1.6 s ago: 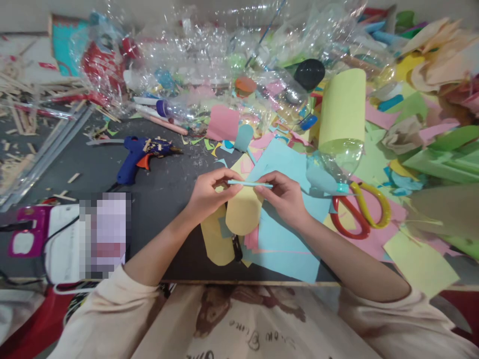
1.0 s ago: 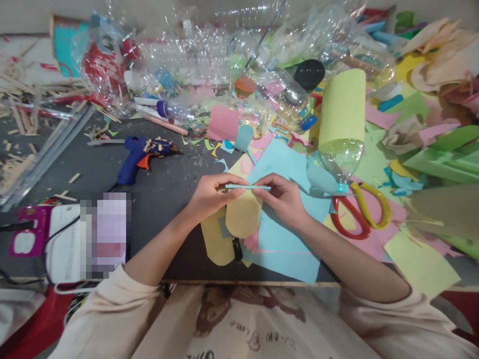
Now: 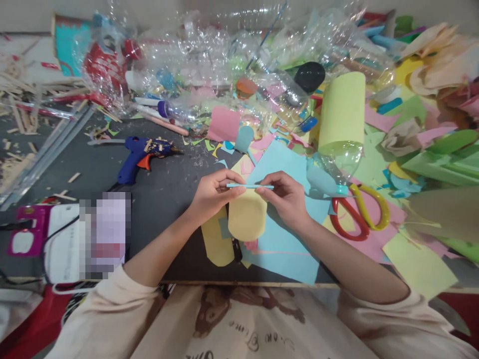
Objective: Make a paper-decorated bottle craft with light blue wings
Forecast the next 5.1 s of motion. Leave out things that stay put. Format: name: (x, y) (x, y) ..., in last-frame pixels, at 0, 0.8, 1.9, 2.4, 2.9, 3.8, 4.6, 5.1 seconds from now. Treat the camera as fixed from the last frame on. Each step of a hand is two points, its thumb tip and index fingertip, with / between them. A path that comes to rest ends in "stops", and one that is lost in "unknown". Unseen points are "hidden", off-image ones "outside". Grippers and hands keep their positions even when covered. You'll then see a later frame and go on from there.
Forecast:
yellow rounded paper piece with blue strip edge: (247, 214) (246, 207) (251, 220) (248, 213) (250, 209) (258, 207) (272, 232) (277, 227)
yellow rounded paper piece: (217, 240) (217, 240) (217, 240) (217, 240) (217, 240) (217, 240) (217, 240) (196, 213)
left hand: (250, 189)/(243, 186) (246, 187)/(246, 183) (243, 186)/(250, 186) (241, 184)/(251, 180) (242, 181)/(250, 179) (236, 177)/(247, 180) (205, 219)/(204, 209) (188, 202)/(182, 184)
right hand: (253, 188)/(260, 187) (258, 183)/(258, 183) (256, 185)/(252, 185) (264, 186)/(253, 182) (260, 185)/(261, 164) (267, 175)/(271, 167) (290, 194)/(287, 204) (290, 196)/(284, 206)

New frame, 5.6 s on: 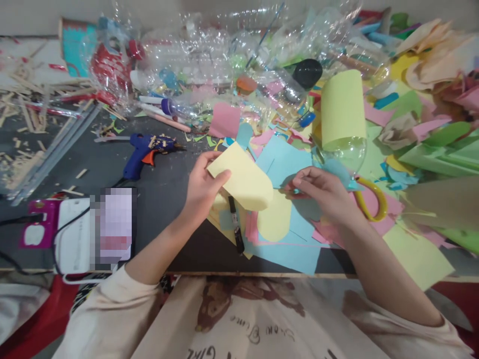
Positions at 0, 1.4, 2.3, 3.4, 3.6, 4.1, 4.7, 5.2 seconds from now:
yellow rounded paper piece: (242, 177) (273, 168) (311, 143) (319, 139) (316, 144) (293, 158) (284, 179) (300, 167)
narrow light blue paper strip: (251, 154) (251, 154) (251, 154) (236, 136) (233, 133) (234, 169) (231, 159) (229, 161)
pink paper square: (225, 121) (225, 121) (225, 121) (219, 122) (221, 125) (227, 132) stops
left hand: (231, 171)/(221, 159) (238, 178)/(237, 183) (228, 173)/(230, 178) (246, 153)/(248, 159) (236, 124)/(229, 126) (232, 169)/(227, 169) (228, 170)/(224, 179) (158, 164)/(139, 154)
right hand: (289, 180)/(295, 186) (273, 180)/(280, 201) (306, 153)/(300, 174) (321, 146)/(306, 168) (312, 151)/(310, 165) (292, 162)/(292, 161) (263, 183)/(262, 208) (271, 171)/(273, 191)

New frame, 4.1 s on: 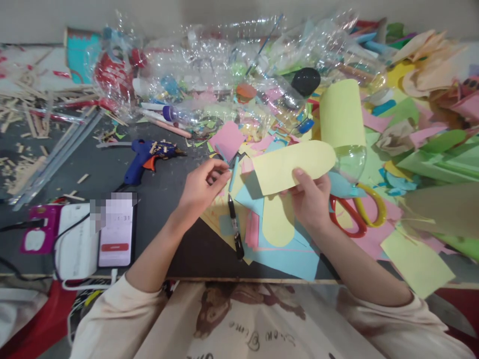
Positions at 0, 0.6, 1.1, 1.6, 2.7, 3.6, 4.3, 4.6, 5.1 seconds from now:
yellow rounded paper piece: (293, 166) (286, 187) (301, 175) (300, 173) (293, 174) (290, 177) (287, 181) stops
narrow light blue paper strip: (234, 175) (231, 165) stops
blue hot glue gun: (147, 155) (147, 155) (152, 151) (181, 148) (208, 164) (205, 163) (197, 157) (194, 154) (188, 151)
left hand: (232, 175)/(227, 175) (228, 176)/(224, 185) (159, 169)/(140, 159) (187, 165)/(178, 153) (205, 178)/(199, 163) (201, 176)/(197, 162) (196, 171)/(191, 157) (195, 170)/(189, 159) (190, 165)/(177, 151)
right hand: (292, 169)/(291, 167) (262, 189)/(262, 214) (271, 177)/(273, 197) (269, 179)/(265, 200) (264, 180)/(261, 202) (259, 182)/(262, 208) (254, 188)/(263, 211) stops

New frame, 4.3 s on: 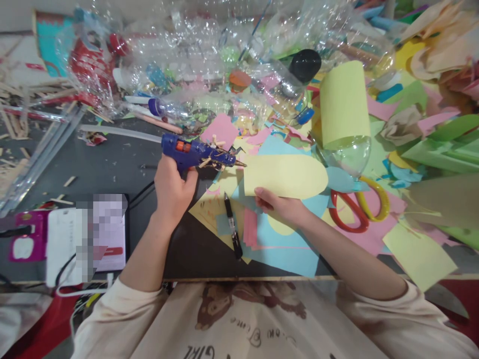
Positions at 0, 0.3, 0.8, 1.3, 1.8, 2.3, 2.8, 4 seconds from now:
narrow light blue paper strip: (223, 165) (223, 165) (223, 165) (223, 165) (223, 172) (232, 174) (224, 170) (238, 180)
blue hot glue gun: (189, 155) (185, 152) (178, 148) (138, 145) stops
left hand: (189, 169)/(183, 155) (188, 168)/(180, 156) (182, 163)/(168, 148) (151, 165)/(134, 153) (219, 178)/(216, 181) (222, 188)/(223, 185) (234, 175)/(224, 171) (240, 183)/(236, 171)

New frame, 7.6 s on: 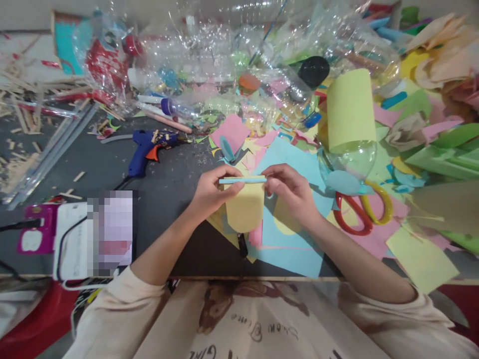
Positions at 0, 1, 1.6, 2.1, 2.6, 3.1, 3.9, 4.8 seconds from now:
left hand: (245, 183)/(240, 183) (247, 185)/(246, 184) (247, 183)/(241, 160) (243, 179)/(235, 157) (247, 181)/(239, 161) (251, 186)/(251, 178) (249, 184)/(249, 180) (247, 182)/(248, 180)
right hand: (266, 179)/(261, 178) (249, 186)/(253, 186) (251, 184)/(254, 184) (277, 163)/(276, 183) (268, 178)/(262, 164) (250, 186)/(251, 184) (254, 184)/(249, 175) (253, 182)/(250, 180)

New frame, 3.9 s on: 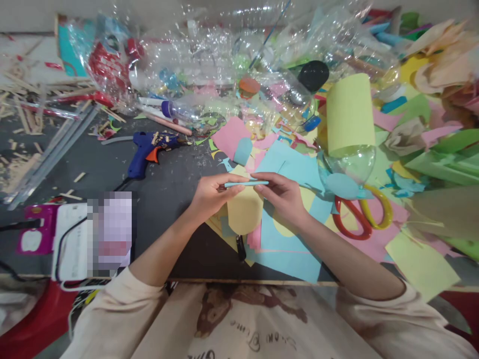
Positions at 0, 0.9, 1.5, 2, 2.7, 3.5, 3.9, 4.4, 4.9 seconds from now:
left hand: (248, 187)/(248, 183) (246, 186)/(247, 183) (232, 180)/(243, 181) (234, 172)/(233, 169) (246, 186)/(238, 163) (243, 181)/(234, 157) (242, 181)/(233, 158) (244, 185)/(239, 162) (243, 182)/(237, 162)
right hand: (253, 188)/(248, 178) (252, 186)/(249, 183) (253, 186)/(250, 183) (251, 186)/(249, 183) (253, 187)/(246, 184) (262, 181)/(253, 176) (261, 177)/(257, 177) (257, 181)/(255, 184) (267, 175)/(265, 181)

